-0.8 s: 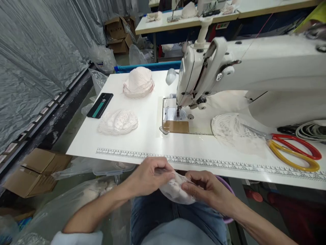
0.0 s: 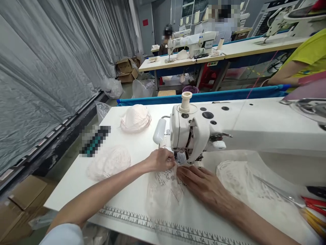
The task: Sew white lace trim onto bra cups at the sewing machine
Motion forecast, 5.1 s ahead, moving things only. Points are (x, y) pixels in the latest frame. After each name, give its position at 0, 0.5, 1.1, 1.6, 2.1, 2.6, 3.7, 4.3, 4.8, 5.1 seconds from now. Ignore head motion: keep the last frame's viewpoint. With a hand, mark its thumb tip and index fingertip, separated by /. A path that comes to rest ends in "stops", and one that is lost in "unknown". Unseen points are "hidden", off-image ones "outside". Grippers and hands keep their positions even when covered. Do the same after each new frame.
white lace and mesh cup piece: (166, 191) (164, 178) (167, 169) (169, 166) (169, 157) (165, 156) (148, 215) outside outside outside
left hand: (174, 164)/(175, 165) (165, 151)/(165, 155) (171, 162)/(171, 161) (167, 161)/(172, 166) (169, 167)/(170, 174) (166, 163)/(165, 171) outside/(147, 217) outside outside outside
right hand: (187, 177)/(177, 174) (188, 178)/(176, 174) (181, 180)/(174, 171) (183, 181)/(175, 173) (184, 181)/(178, 178) (183, 179)/(175, 174) outside/(149, 207) outside outside outside

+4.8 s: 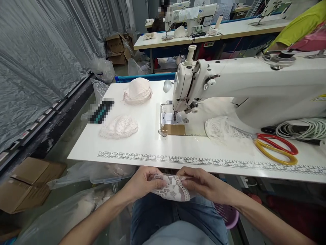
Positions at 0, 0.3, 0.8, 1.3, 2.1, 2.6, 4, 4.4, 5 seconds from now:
white lace and mesh cup piece: (172, 188) (172, 188) (169, 188) (173, 188) (157, 132) (165, 126) (158, 116) (158, 114) (158, 112)
left hand: (170, 183)/(166, 184) (167, 178)/(165, 181) (166, 178)/(167, 182) (168, 177)/(166, 181) (168, 117)/(166, 119) (168, 110)/(171, 114) (171, 114)/(173, 120) (173, 120)/(175, 124) (172, 117)/(176, 119)
right hand: (182, 181)/(180, 186) (182, 178)/(187, 189) (181, 183)/(172, 183) (181, 173)/(184, 189) (185, 124)/(181, 126) (185, 126)/(175, 126) (188, 125)/(177, 124) stops

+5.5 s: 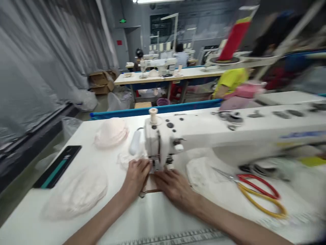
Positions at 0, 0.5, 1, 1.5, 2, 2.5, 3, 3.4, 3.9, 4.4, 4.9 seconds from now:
white lace and mesh cup piece: (131, 159) (150, 176) (184, 206) (201, 186) (210, 184) stops
white lace and mesh cup piece: (209, 177) (201, 178) (156, 214) (158, 216) (157, 223) (161, 239) (157, 199) (158, 197) (155, 178) (156, 173) (154, 172)
right hand: (161, 185)/(157, 184) (203, 185)/(202, 183) (175, 239)/(162, 222) (199, 204)/(194, 184) (153, 198)/(153, 198) (161, 199)/(166, 206) (157, 191)/(154, 185) (158, 188)/(156, 180) (160, 179)/(157, 167) (162, 184)/(160, 185) (160, 183)/(157, 183)

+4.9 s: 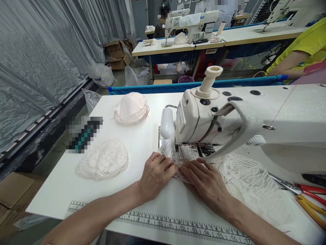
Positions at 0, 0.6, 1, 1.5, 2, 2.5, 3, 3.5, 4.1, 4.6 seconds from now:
white lace and mesh cup piece: (177, 158) (178, 159) (177, 159) (176, 154) (173, 149) (171, 148) (171, 158) (158, 173) (153, 186) (155, 184)
left hand: (171, 163)/(174, 169) (171, 170)/(173, 178) (170, 170)/(173, 177) (178, 167)/(180, 167) (177, 158)/(179, 156) (175, 160)/(177, 156) (168, 154)/(177, 152) (152, 199)/(160, 196) (173, 167)/(184, 158) (168, 157)/(170, 152)
right hand: (185, 172)/(180, 170) (187, 181)/(180, 182) (186, 181)/(179, 182) (184, 183)/(181, 163) (184, 173)/(181, 153) (186, 173)/(184, 158) (179, 170)/(187, 160) (184, 179)/(182, 180) (190, 187)/(181, 185) (187, 177)/(180, 175)

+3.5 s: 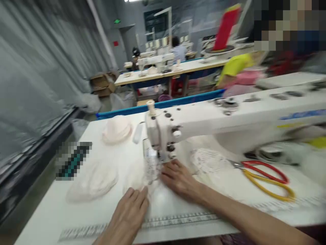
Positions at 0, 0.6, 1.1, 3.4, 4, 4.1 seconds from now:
white lace and mesh cup piece: (143, 178) (139, 190) (141, 189) (136, 153) stops
left hand: (140, 204)/(148, 200) (154, 170)/(162, 161) (150, 163)/(152, 159) unknown
right hand: (162, 176)/(162, 179) (166, 181)/(160, 182) (164, 174)/(160, 175) (161, 170)/(159, 164) stops

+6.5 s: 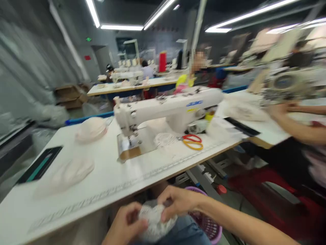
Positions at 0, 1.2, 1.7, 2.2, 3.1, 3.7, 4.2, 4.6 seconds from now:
white lace and mesh cup piece: (155, 220) (151, 221) (152, 221) (153, 223) (149, 225) (146, 226) (145, 223) (148, 220)
left hand: (154, 217)/(150, 216) (145, 215)/(144, 226) (149, 218)/(149, 228) (153, 231)/(151, 229) (148, 221)/(147, 228) (142, 221)/(140, 225) (143, 226)/(142, 226) (153, 222)/(147, 220)
right hand: (164, 231)/(166, 220) (161, 226)/(164, 226) (159, 232)/(164, 229) (156, 225)/(160, 228) (150, 227)/(157, 229) (158, 225)/(160, 227) (152, 227)/(158, 227) (149, 220)/(158, 218)

